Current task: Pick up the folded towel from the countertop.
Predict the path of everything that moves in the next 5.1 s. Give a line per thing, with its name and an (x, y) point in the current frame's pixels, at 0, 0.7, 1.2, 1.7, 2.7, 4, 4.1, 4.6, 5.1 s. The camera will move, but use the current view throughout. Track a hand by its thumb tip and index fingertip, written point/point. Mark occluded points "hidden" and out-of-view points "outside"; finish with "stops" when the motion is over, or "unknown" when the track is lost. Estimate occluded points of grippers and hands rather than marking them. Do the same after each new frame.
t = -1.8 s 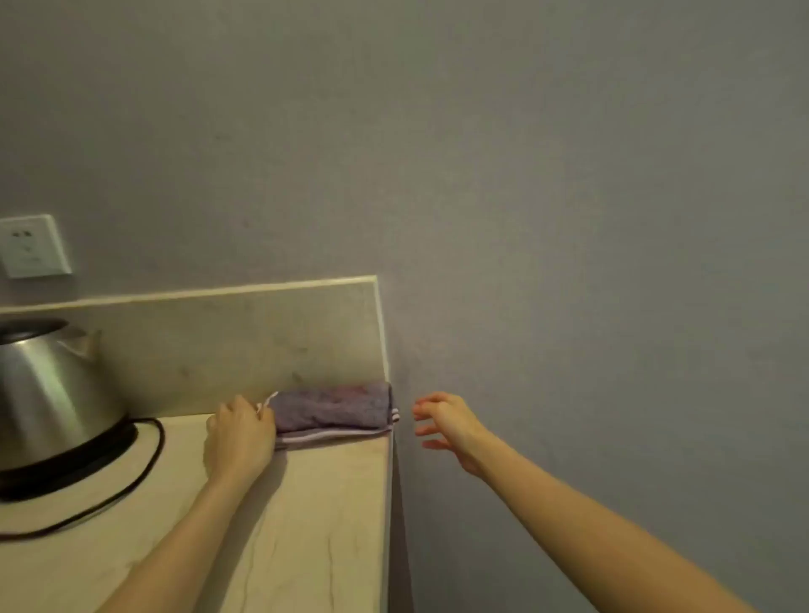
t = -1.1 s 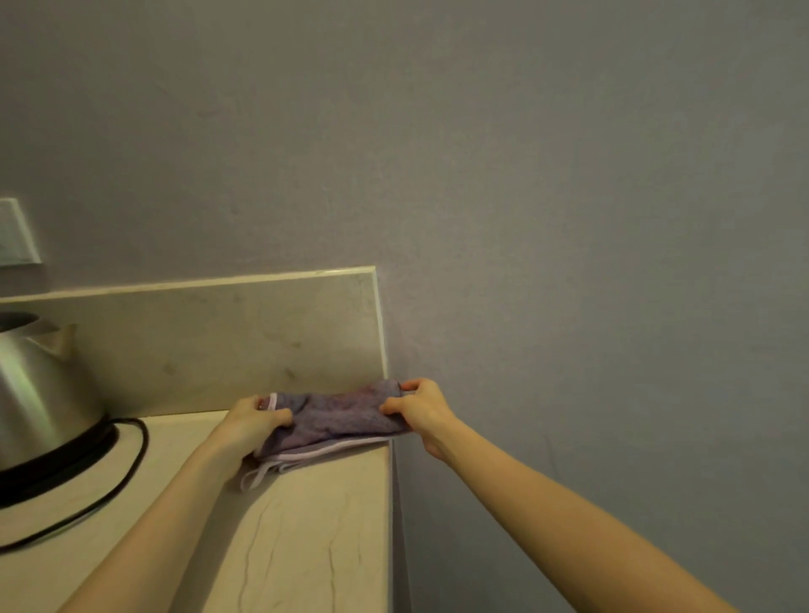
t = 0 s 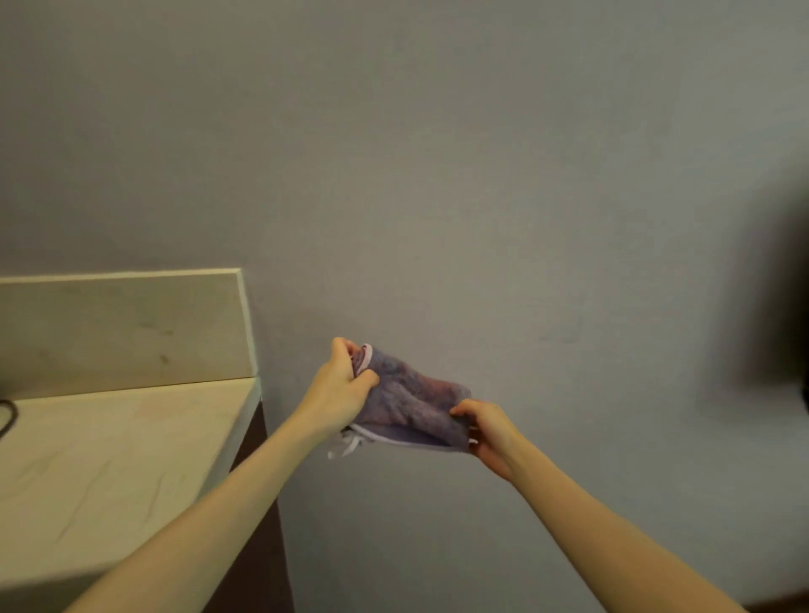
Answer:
folded purple towel: (407, 407) (492, 426) (493, 436) (493, 486) (430, 555) outside outside outside outside
left hand: (372, 371)/(357, 359) (463, 412)/(453, 386) (476, 423)/(469, 393) (477, 488)/(467, 477) (405, 495)/(409, 494) outside outside outside outside
right hand: (450, 417)/(449, 412) (514, 427)/(504, 427) (513, 440)/(471, 446) (495, 435)/(496, 425) (425, 547)/(424, 528) outside outside outside outside

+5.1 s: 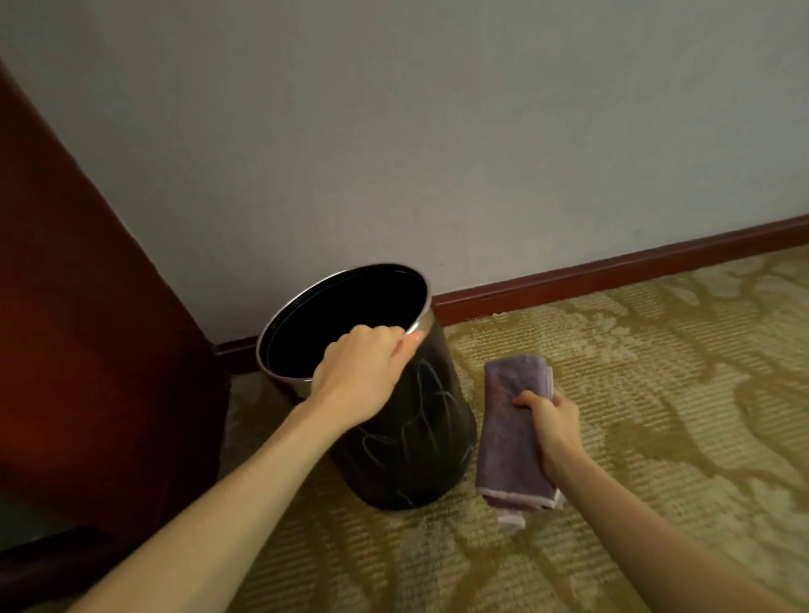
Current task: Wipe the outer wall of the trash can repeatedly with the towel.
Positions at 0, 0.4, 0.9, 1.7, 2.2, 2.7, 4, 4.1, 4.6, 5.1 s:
folded purple towel: (517, 432) (509, 414) (469, 401) (443, 363) (413, 405) (418, 363) (383, 369) (389, 360) (410, 337) (393, 336)
black trash can with silver rim: (373, 389) (356, 408) (341, 398) (336, 399) (332, 391) (329, 393) (331, 387) (334, 388) (338, 395) (331, 391)
left hand: (420, 326)/(397, 367) (330, 288)/(305, 332) (294, 296)/(281, 341) (277, 305)/(260, 348) (293, 275)/(271, 318) (283, 287)/(259, 330) (275, 286)/(261, 328) (277, 286)/(263, 330) (280, 299)/(270, 342) (277, 287)/(261, 323)
right hand: (515, 399)/(517, 397) (500, 380)/(504, 380) (459, 359)/(471, 357) (417, 332)/(440, 332) (401, 385)/(424, 381) (402, 325)/(417, 328) (363, 344)/(383, 340) (369, 327)/(389, 325) (388, 310)/(404, 308) (377, 302)/(399, 302)

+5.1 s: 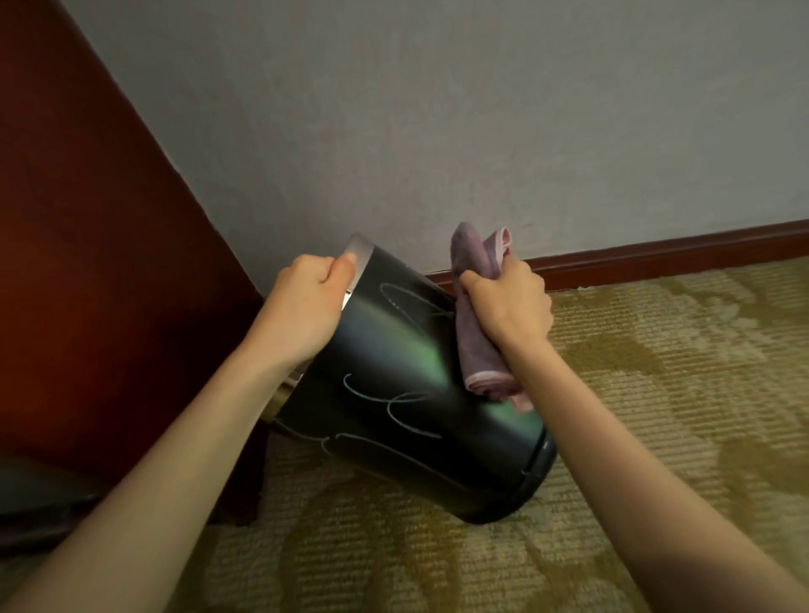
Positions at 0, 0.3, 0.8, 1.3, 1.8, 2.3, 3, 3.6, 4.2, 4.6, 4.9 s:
folded purple towel: (480, 316) (434, 366) (459, 332) (477, 298) (489, 312) (459, 380) (453, 279) (449, 285) (426, 351) (432, 277) (437, 264)
black trash can with silver rim: (407, 382) (399, 378) (412, 380) (422, 388) (433, 387) (443, 388) (437, 390) (424, 390) (443, 380) (437, 381) (432, 381)
left hand: (349, 248)/(330, 294) (337, 244)/(329, 289) (361, 246)/(345, 299) (370, 269)/(351, 324) (389, 250)/(363, 304) (396, 256)/(389, 302) (407, 269)/(408, 312) (386, 259)/(368, 311) (414, 244)/(422, 293) (389, 246)/(400, 295) (381, 255)/(370, 306)
right hand: (465, 272)/(490, 273) (404, 345)/(438, 330) (442, 283)/(465, 283) (445, 264)/(467, 263) (479, 262)/(496, 269) (435, 353)/(470, 339) (433, 234)/(449, 240) (439, 231)/(450, 240) (418, 305)/(444, 298) (422, 221)/(441, 225) (417, 229)/(439, 221)

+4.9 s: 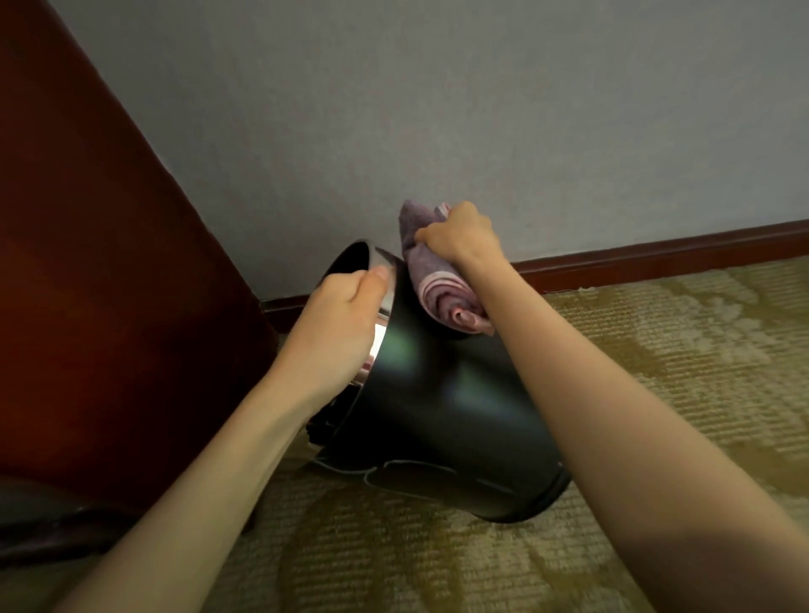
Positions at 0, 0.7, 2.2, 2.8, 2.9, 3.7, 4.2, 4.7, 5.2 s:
folded purple towel: (437, 267) (485, 392) (569, 375) (562, 427) (569, 412) (733, 455) (768, 520) (686, 523) (707, 502)
black trash can with silver rim: (435, 389) (434, 386) (425, 382) (424, 384) (430, 383) (527, 406) (589, 449) (587, 454) (580, 459)
left hand: (381, 259)/(369, 312) (391, 238)/(370, 283) (378, 228)/(365, 271) (390, 228)/(392, 269) (399, 232)/(399, 271) (643, 296)/(630, 336) (775, 445)/(702, 437) (598, 486)/(529, 467) (731, 455)/(626, 438)
right hand: (417, 230)/(439, 223) (475, 372)/(503, 351) (569, 342)/(582, 339) (559, 387)/(588, 380) (568, 363)/(588, 358) (717, 406)/(732, 411) (760, 468)/(771, 477) (690, 472)/(697, 478) (720, 450)/(722, 461)

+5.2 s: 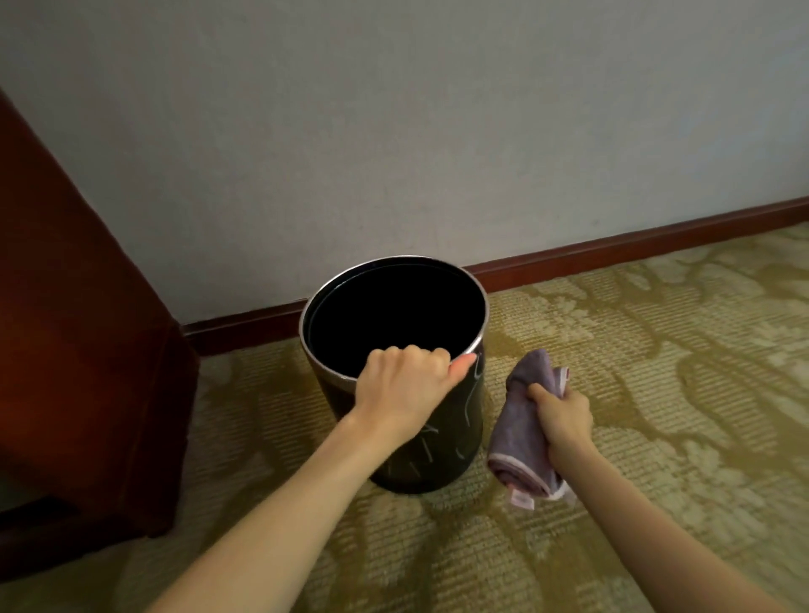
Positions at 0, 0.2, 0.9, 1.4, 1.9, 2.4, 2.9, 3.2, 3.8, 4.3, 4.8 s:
folded purple towel: (527, 425) (512, 406) (407, 378) (396, 356) (416, 324) (399, 365) (419, 338) (417, 320) (372, 352) (374, 333) (373, 299)
black trash can with silver rim: (404, 377) (380, 388) (316, 373) (306, 373) (318, 369) (323, 365) (339, 366) (340, 367) (328, 367) stops
left hand: (475, 351)/(439, 364) (415, 287)/(385, 326) (228, 261)/(221, 298) (213, 269)/(218, 311) (234, 268)/(233, 315) (257, 252)/(252, 293) (280, 263)/(277, 306) (276, 268)/(272, 307) (257, 259)/(256, 303) (268, 262)/(258, 311) (260, 269)/(256, 315)
right hand: (529, 385)/(535, 395) (517, 368)/(522, 372) (404, 354)/(420, 344) (386, 327)/(402, 324) (404, 296)/(423, 297) (388, 345)/(413, 337) (410, 303)/(426, 306) (399, 290)/(422, 290) (362, 328)/(385, 327) (363, 299)/(382, 295) (355, 271)/(378, 273)

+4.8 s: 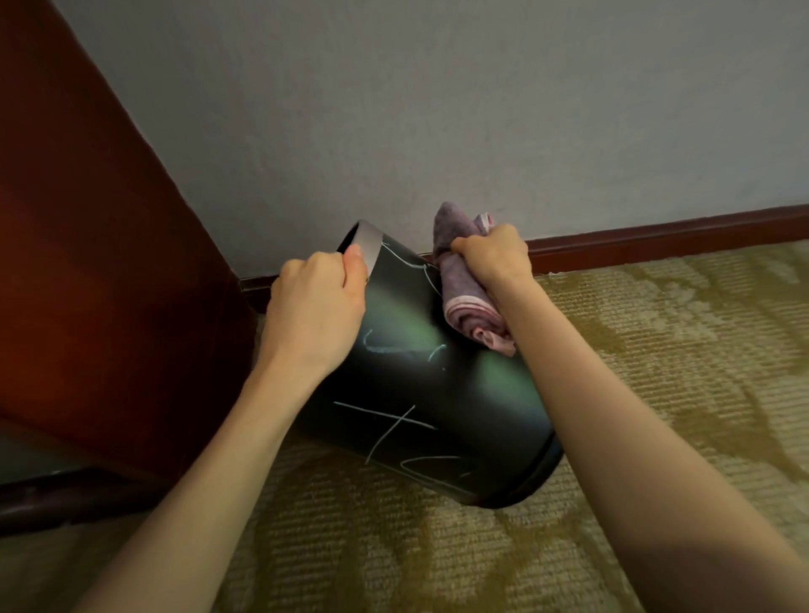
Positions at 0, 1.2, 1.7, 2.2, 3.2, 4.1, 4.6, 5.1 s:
folded purple towel: (465, 276) (451, 273) (449, 264) (432, 318) (425, 258) (427, 244) (508, 305) (485, 300)
left hand: (347, 235)/(341, 297) (358, 234)/(352, 294) (363, 239)/(354, 298) (372, 221)/(370, 263) (363, 246)/(355, 306) (386, 243)/(395, 306) (320, 234)/(315, 293) (344, 229)/(344, 280)
right hand: (449, 240)/(472, 242) (441, 237)/(458, 236) (435, 227)/(456, 225) (423, 280)/(455, 272) (410, 214)/(433, 210) (407, 207)/(433, 203) (493, 276)/(513, 271) (482, 255)/(499, 253)

